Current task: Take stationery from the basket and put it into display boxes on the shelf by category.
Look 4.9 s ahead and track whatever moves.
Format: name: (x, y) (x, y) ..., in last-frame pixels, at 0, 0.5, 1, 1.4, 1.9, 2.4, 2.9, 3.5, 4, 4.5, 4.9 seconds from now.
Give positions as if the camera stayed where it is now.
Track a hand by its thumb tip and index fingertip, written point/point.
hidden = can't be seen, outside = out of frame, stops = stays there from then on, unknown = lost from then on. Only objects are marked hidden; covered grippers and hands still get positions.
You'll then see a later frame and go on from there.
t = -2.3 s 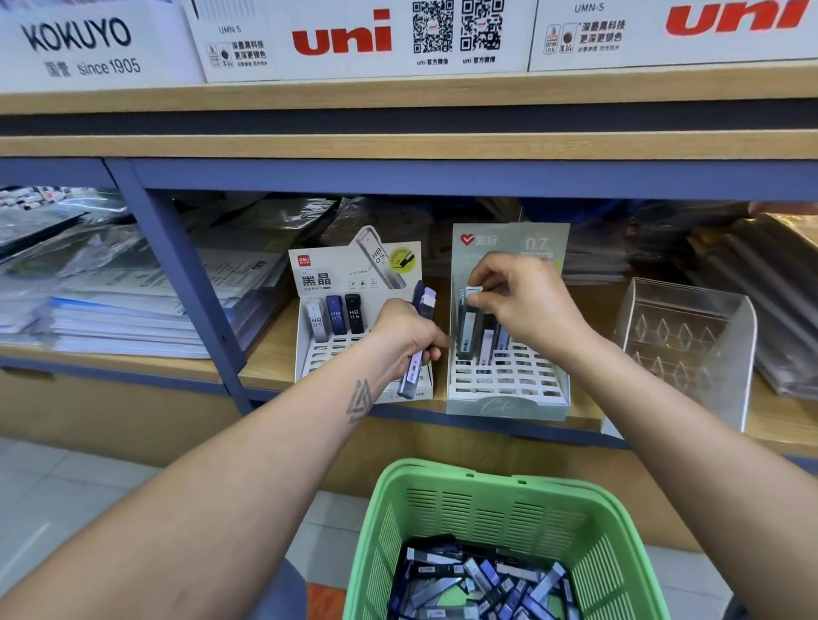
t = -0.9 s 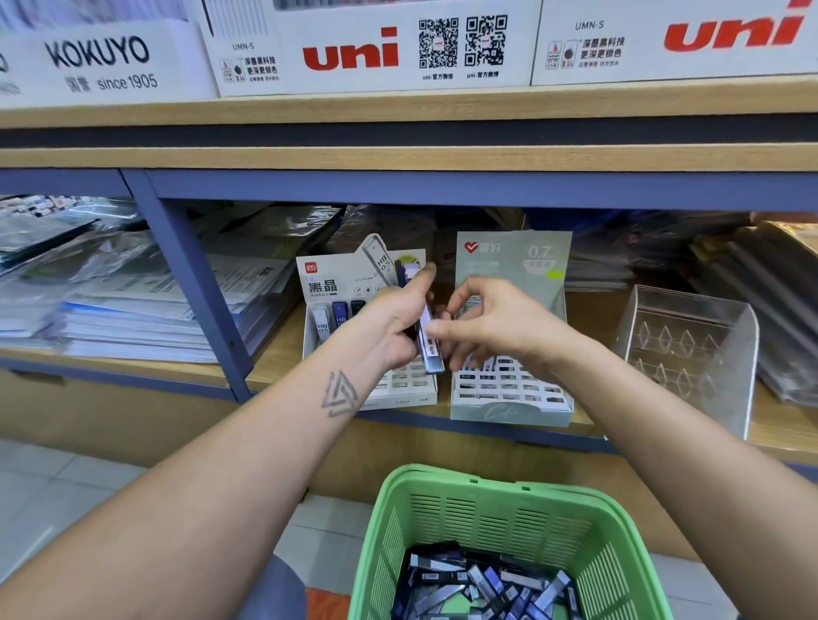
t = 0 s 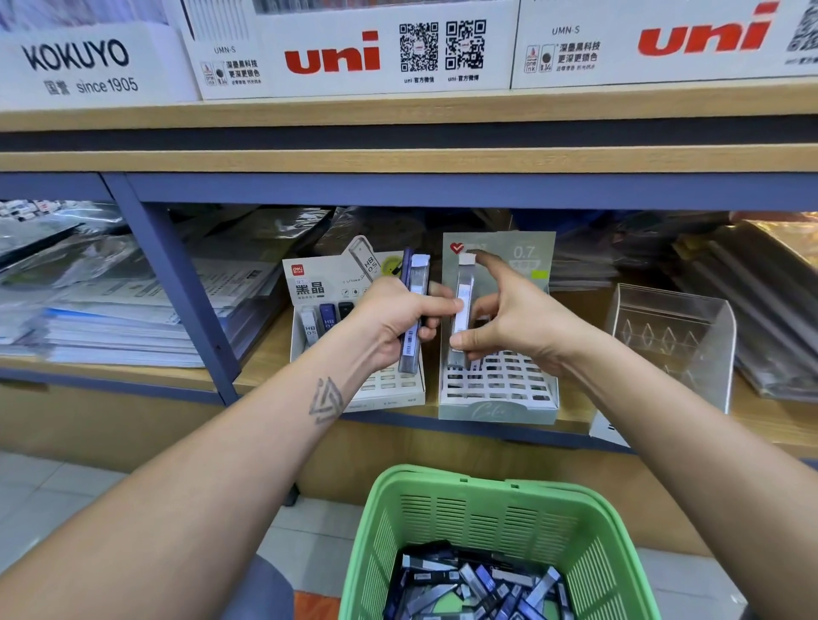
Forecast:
lead case with pink cap: (461, 307) (495, 326) (485, 337) (480, 344) stops
lead case with lavender cap: (414, 313) (422, 329) (415, 353) (418, 356) (420, 350) (430, 313) (460, 307) (524, 314) (506, 326) (498, 334) (494, 331)
black HB lead case: hidden hidden hidden hidden hidden hidden (432, 289) (442, 276) (462, 280) (461, 286) (462, 307)
blue HB lead case: (406, 274) (423, 284) (421, 307) (425, 310) (413, 301) (399, 289) (412, 279) (432, 270) (456, 271) (456, 276) (449, 298)
left hand: (460, 312)/(452, 303) (462, 331)/(451, 321) (447, 358)/(431, 347) (442, 363)/(432, 349) (452, 344)/(441, 338) (427, 271)/(434, 290) (463, 295)/(453, 294) (460, 301)/(452, 292) (484, 299)/(470, 295) (482, 308)/(472, 303) (482, 298)/(498, 308)
right hand: (454, 342)/(467, 252) (498, 294)/(495, 291) (490, 309)/(487, 297) (479, 315)/(474, 304) (492, 308)/(476, 303) (428, 348)/(444, 332) (458, 311)/(470, 320) (530, 278)/(533, 274) (511, 296)/(515, 294) (518, 305)/(501, 301) (492, 276)/(483, 263)

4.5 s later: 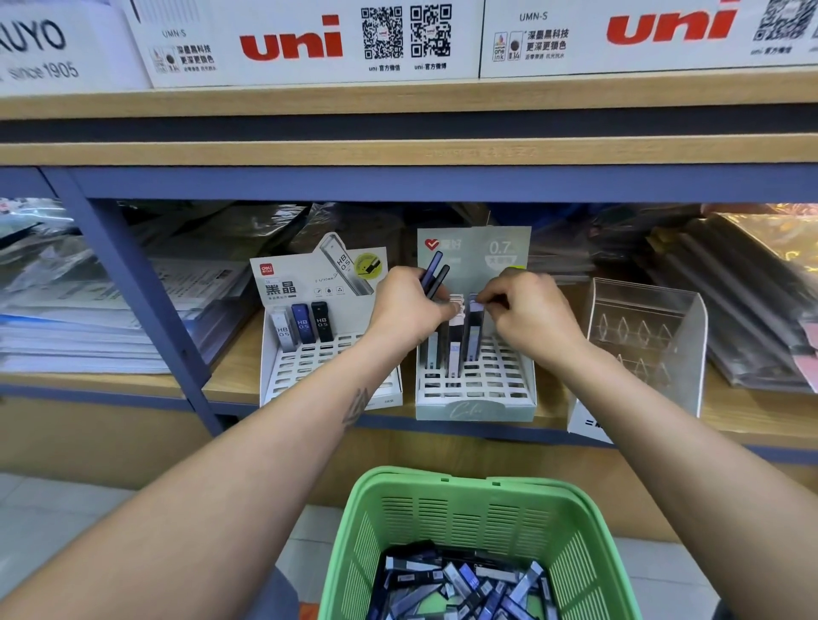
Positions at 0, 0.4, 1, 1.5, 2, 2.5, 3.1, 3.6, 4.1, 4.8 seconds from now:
black HB lead case: (436, 283) (436, 305) (419, 332) (418, 307) (339, 325) (317, 325) (318, 327) stops
blue HB lead case: (429, 272) (421, 296) (405, 316) (348, 319) (256, 330) (267, 322) (267, 328) (297, 337) (303, 321) (305, 323)
left hand: (457, 305)/(446, 300) (455, 295)/(472, 305) (432, 330)/(455, 327) (370, 329)/(371, 337) (262, 319)/(266, 322) (271, 345)/(254, 339) (266, 346)/(250, 340) (265, 371)/(264, 362) (280, 357)/(281, 350) (266, 356)/(257, 350)
right hand: (493, 301)/(477, 297) (465, 272)/(457, 258) (433, 299)/(430, 291) (433, 283)/(431, 271) (341, 306)/(338, 295) (319, 307)/(315, 300) (322, 303)/(312, 295) (313, 314)/(312, 304) (311, 310)/(305, 300) (305, 301)/(298, 294)

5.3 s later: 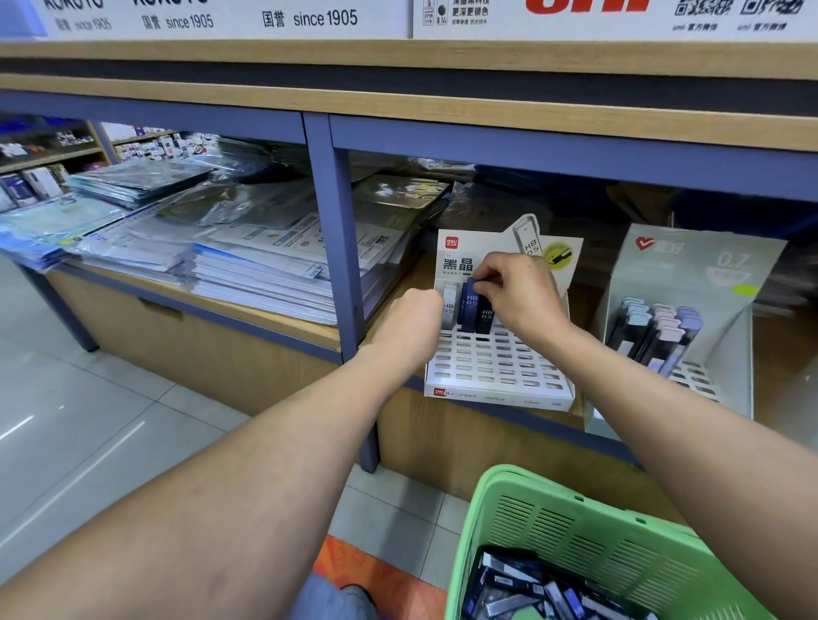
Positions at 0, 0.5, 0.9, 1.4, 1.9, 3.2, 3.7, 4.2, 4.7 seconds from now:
bunch of pencil lead cases: hidden hidden hidden hidden hidden outside outside (560, 600) (553, 612)
left hand: (426, 325)/(432, 320) (429, 325)/(432, 314) (429, 327)/(434, 314) (537, 424)/(539, 414) (531, 606)/(540, 599) outside/(514, 595) outside/(529, 602) outside/(542, 583) outside/(562, 604)
right hand: (477, 283)/(471, 278) (477, 289)/(470, 285) (488, 283)/(473, 274) (576, 437)/(550, 424) outside outside/(598, 608) outside/(577, 617) outside/(599, 589) outside

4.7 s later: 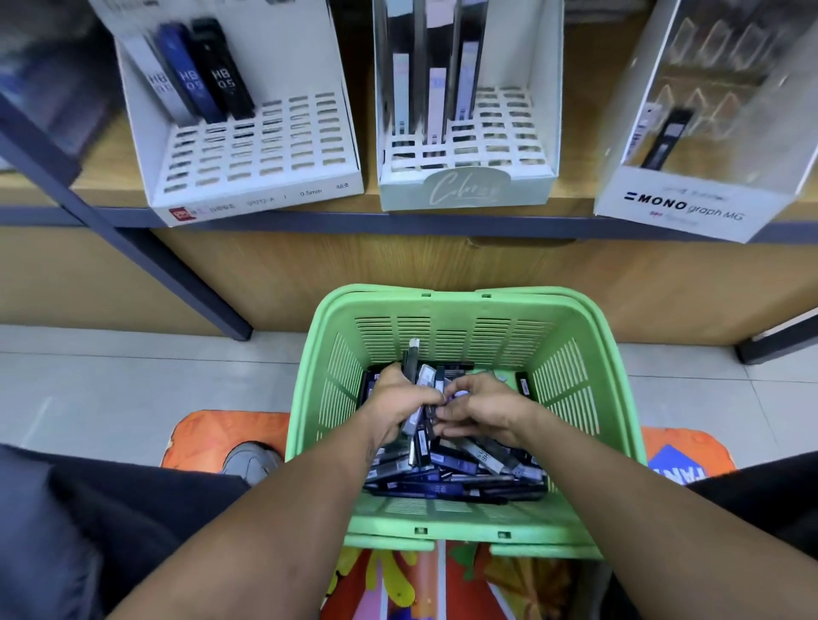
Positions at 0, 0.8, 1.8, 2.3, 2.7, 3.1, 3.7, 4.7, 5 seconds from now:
bunch of pencil lead cases: (419, 399) (417, 374) (594, 151) (603, 160) (597, 162) (593, 157) (561, 116) (542, 130) (487, 138)
small black MONO lead case: hidden (462, 363) (759, 120) (732, 136) (720, 139) (715, 139) (757, 106) hidden hidden
lead case with pink cap: hidden hidden hidden hidden hidden hidden hidden (588, 123) (564, 121)
left hand: (445, 406)/(428, 389) (453, 384)/(439, 366) (652, 140)/(630, 117) (655, 150)/(639, 128) (652, 146)/(624, 128) (652, 137)/(623, 119) (597, 105)/(578, 88) (587, 140)/(585, 113) (547, 134)/(547, 117)
right hand: (442, 421)/(440, 403) (464, 354)/(469, 343) (751, 112)/(760, 90) (744, 121)/(726, 113) (759, 141)/(749, 138) (762, 146)/(739, 152) (582, 224)/(565, 213) (616, 56)/(617, 40) (595, 50)/(591, 18)

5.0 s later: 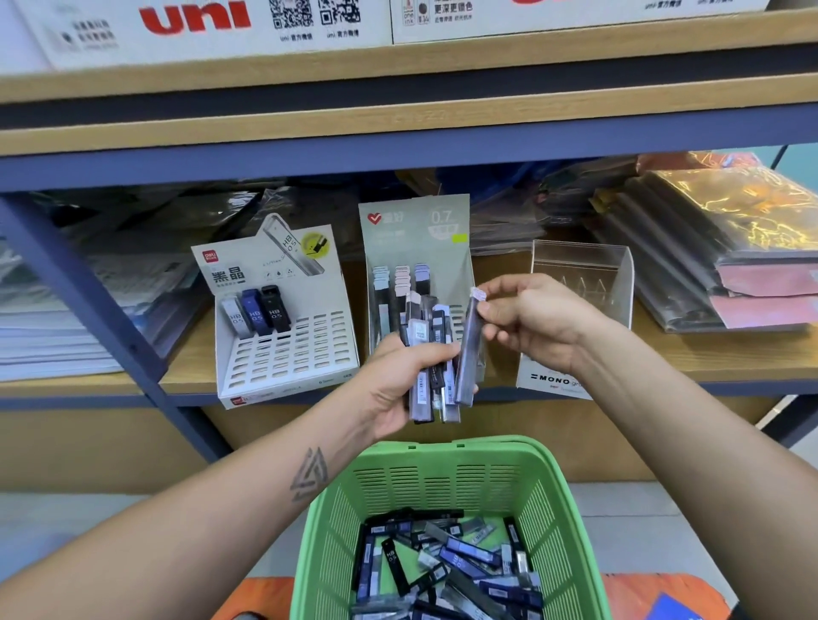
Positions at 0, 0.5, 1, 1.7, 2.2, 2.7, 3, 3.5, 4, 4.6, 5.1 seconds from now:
bunch of pencil lead cases: (428, 358) (386, 360) (349, 343) (334, 334) (336, 335) (339, 335) (341, 337) (344, 338) (345, 336) (343, 326) (340, 319)
lead case with pink cap: (470, 346) (436, 344) (406, 316) (402, 312) (402, 323) (402, 324) (399, 325) (401, 325) (402, 325) stops
small black MONO lead case: hidden hidden hidden hidden hidden hidden hidden hidden hidden (376, 298) (394, 294)
left hand: (459, 357)/(461, 344) (412, 372)/(405, 355) (371, 344)/(369, 343) (359, 336)/(354, 328) (360, 337)/(355, 331) (362, 341)/(359, 333) (364, 342)/(359, 332) (367, 344)/(362, 334) (370, 343)/(365, 336) (380, 323)/(387, 313) (381, 322)/(379, 310)
right hand: (480, 313)/(473, 301) (440, 301)/(437, 294) (411, 279)/(409, 266) (400, 282)/(401, 278) (402, 299)/(399, 289) (405, 291)/(399, 289) (399, 293)/(393, 292) (398, 296)/(397, 291) (412, 294)/(396, 287) (380, 290)/(386, 290) (419, 297)/(397, 274)

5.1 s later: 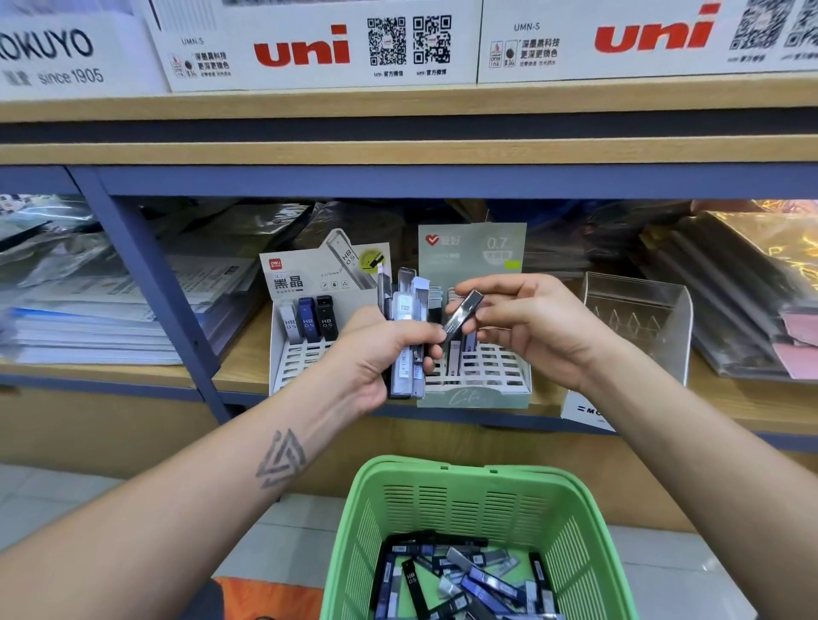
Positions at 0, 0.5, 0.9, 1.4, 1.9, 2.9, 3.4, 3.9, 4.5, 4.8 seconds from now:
bunch of pencil lead cases: (405, 335) (498, 333) (553, 348) (542, 354) (545, 358) (524, 373) (486, 378) (430, 327) (424, 308) (423, 308)
small black MONO lead case: (461, 316) (569, 320) (647, 366) (618, 380) (614, 381) (609, 387) hidden hidden hidden hidden
lead case with lavender cap: (421, 326) (517, 328) (570, 344) (559, 349) (562, 354) (562, 371) (536, 363) (519, 324) (496, 308) (492, 312)
left hand: (443, 342)/(443, 329) (540, 347)/(533, 336) (589, 368)/(581, 355) (577, 376)/(567, 359) (573, 380)/(567, 367) (566, 380)/(570, 389) (524, 382)/(526, 387) (458, 332)/(458, 336) (447, 307)/(448, 306) (450, 306)/(451, 308)
right hand: (481, 320)/(461, 296) (581, 304)/(572, 292) (644, 347)/(648, 342) (622, 364)/(619, 358) (617, 372)/(608, 369) (581, 338)/(590, 333) (554, 321)/(540, 314) (529, 291)/(521, 279) (502, 283)/(501, 275) (501, 285)/(493, 279)

